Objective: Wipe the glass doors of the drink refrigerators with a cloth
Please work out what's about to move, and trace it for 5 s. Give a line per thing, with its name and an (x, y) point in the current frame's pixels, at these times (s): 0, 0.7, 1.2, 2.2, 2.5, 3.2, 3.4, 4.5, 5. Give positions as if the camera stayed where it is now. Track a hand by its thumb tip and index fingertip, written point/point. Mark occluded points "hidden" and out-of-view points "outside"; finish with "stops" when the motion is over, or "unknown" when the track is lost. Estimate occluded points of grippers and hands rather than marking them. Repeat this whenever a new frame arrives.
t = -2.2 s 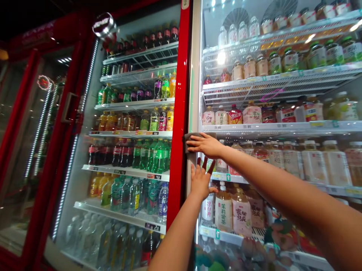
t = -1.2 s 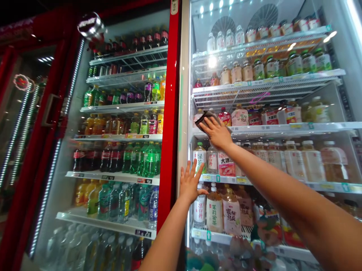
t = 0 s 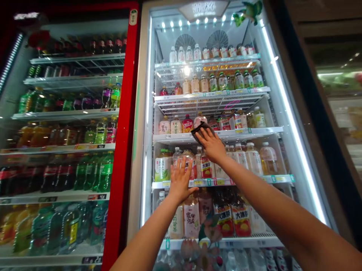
dark cleaning cloth: (201, 132) (218, 137) (237, 128) (288, 127) (286, 120) (306, 124) (301, 118) (295, 112) (282, 113)
right hand: (204, 147)/(196, 135) (223, 149)/(214, 137) (236, 142)/(231, 131) (278, 137)/(280, 123) (282, 134)/(280, 121) (299, 136)/(300, 122) (297, 129)/(298, 116) (289, 127)/(292, 110) (284, 126)/(277, 110)

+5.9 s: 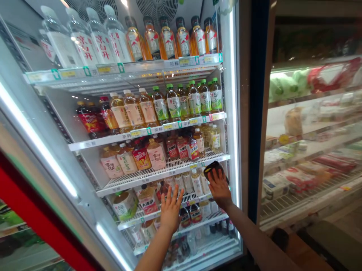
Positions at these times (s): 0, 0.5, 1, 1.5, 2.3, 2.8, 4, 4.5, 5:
dark cleaning cloth: (214, 171) (204, 179) (191, 186) (181, 187) (176, 184) (159, 187) (125, 203) (98, 212) (83, 241)
left hand: (182, 216)/(183, 190) (172, 215)/(178, 195) (163, 218)/(167, 196) (151, 228)/(155, 201) (127, 234)/(134, 207) (117, 232)/(128, 211) (72, 257)/(87, 231) (53, 267)/(67, 240) outside/(53, 243)
right hand: (213, 184)/(210, 172) (205, 191)/(201, 180) (192, 198)/(187, 188) (185, 201)/(178, 190) (170, 203)/(168, 189) (154, 206)/(151, 192) (122, 226)/(112, 211) (106, 236)/(89, 227) (99, 247)/(76, 252)

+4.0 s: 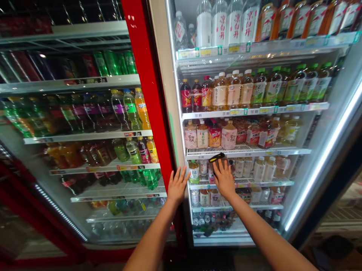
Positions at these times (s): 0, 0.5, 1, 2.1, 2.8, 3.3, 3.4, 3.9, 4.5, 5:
dark cleaning cloth: (218, 160) (195, 163) (185, 179) (184, 160) (201, 165) (212, 167) (205, 166) (227, 158) (255, 159) (274, 161)
left hand: (183, 187)/(191, 173) (175, 189)/(181, 174) (170, 190)/(175, 174) (168, 182)/(167, 162) (173, 182)/(174, 162) (185, 184)/(190, 168) (187, 184)/(194, 168) (202, 180)/(211, 169) (215, 178)/(223, 165) (229, 178)/(239, 167)
right hand: (215, 177)/(211, 163) (201, 181)/(193, 170) (196, 186)/(184, 184) (187, 170)/(175, 167) (204, 178)/(194, 169) (210, 180)/(206, 167) (210, 180)/(203, 169) (229, 174)/(225, 161) (250, 175)/(250, 162) (264, 173)/(269, 161)

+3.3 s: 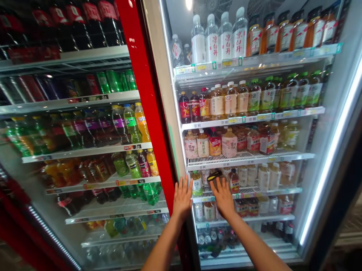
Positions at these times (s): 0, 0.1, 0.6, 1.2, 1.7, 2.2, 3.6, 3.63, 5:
dark cleaning cloth: (215, 178) (208, 177) (230, 167) (260, 167) (279, 168) (294, 169) (332, 164) (332, 164) (342, 146)
left hand: (189, 198)/(193, 179) (191, 197)/(197, 180) (207, 192)/(215, 179) (220, 190)/(227, 175) (235, 189)/(244, 176) (250, 186)/(262, 176) (286, 175)/(301, 167) (287, 174)/(302, 167) (286, 165)/(300, 156)
right hand: (215, 192)/(210, 178) (215, 192)/(207, 180) (234, 184)/(229, 171) (257, 184)/(255, 170) (271, 181)/(275, 168) (285, 181)/(289, 168) (323, 172)/(336, 158) (323, 173)/(337, 159) (329, 152)/(342, 140)

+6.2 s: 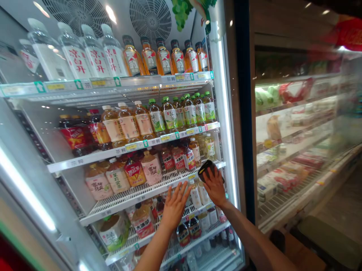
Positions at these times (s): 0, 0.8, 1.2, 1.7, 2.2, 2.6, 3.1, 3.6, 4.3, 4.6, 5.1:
dark cleaning cloth: (208, 169) (202, 165) (198, 179) (182, 176) (166, 184) (146, 205) (131, 209) (103, 217) outside (38, 269) outside
left hand: (183, 201)/(191, 188) (158, 213)/(165, 195) (138, 226)/(148, 207) (122, 233)/(133, 213) (104, 245)/(115, 221) (82, 257)/(93, 231) outside/(60, 249) outside/(33, 264) outside outside outside
right hand: (207, 181)/(205, 171) (199, 181)/(197, 170) (193, 193)/(191, 182) (178, 193)/(174, 182) (166, 203)/(155, 191) (150, 221)/(135, 212) (134, 229)/(114, 222) (110, 241)/(88, 232) outside outside outside

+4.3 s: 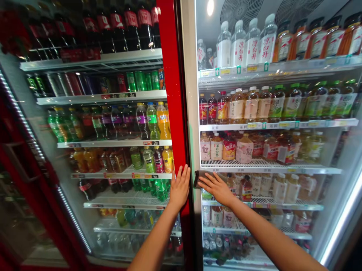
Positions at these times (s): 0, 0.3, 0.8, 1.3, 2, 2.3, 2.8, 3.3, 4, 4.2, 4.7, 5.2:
dark cleaning cloth: (201, 179) (199, 173) (201, 172) (198, 165) (225, 159) (220, 150) (241, 150) (258, 149) (280, 159) (287, 149) (298, 144) (325, 147)
left hand: (187, 184)/(189, 168) (187, 183)/(184, 166) (188, 178)/(184, 162) (187, 176)/(184, 162) (195, 177)/(195, 161) (200, 175)/(201, 159) (216, 176)/(216, 159) (227, 177)/(226, 159) (247, 177)/(251, 160) (255, 176)/(258, 158) (268, 175)/(274, 157) (280, 174)/(288, 157)
right hand: (209, 184)/(197, 180) (205, 184)/(194, 178) (201, 178)/(190, 174) (202, 172)/(190, 168) (222, 175)/(215, 162) (225, 169)/(218, 156) (242, 169)/(237, 156) (254, 167)/(254, 154) (272, 170)/(278, 158) (281, 165)/(285, 153) (293, 163)/(297, 149) (311, 163)/(321, 149)

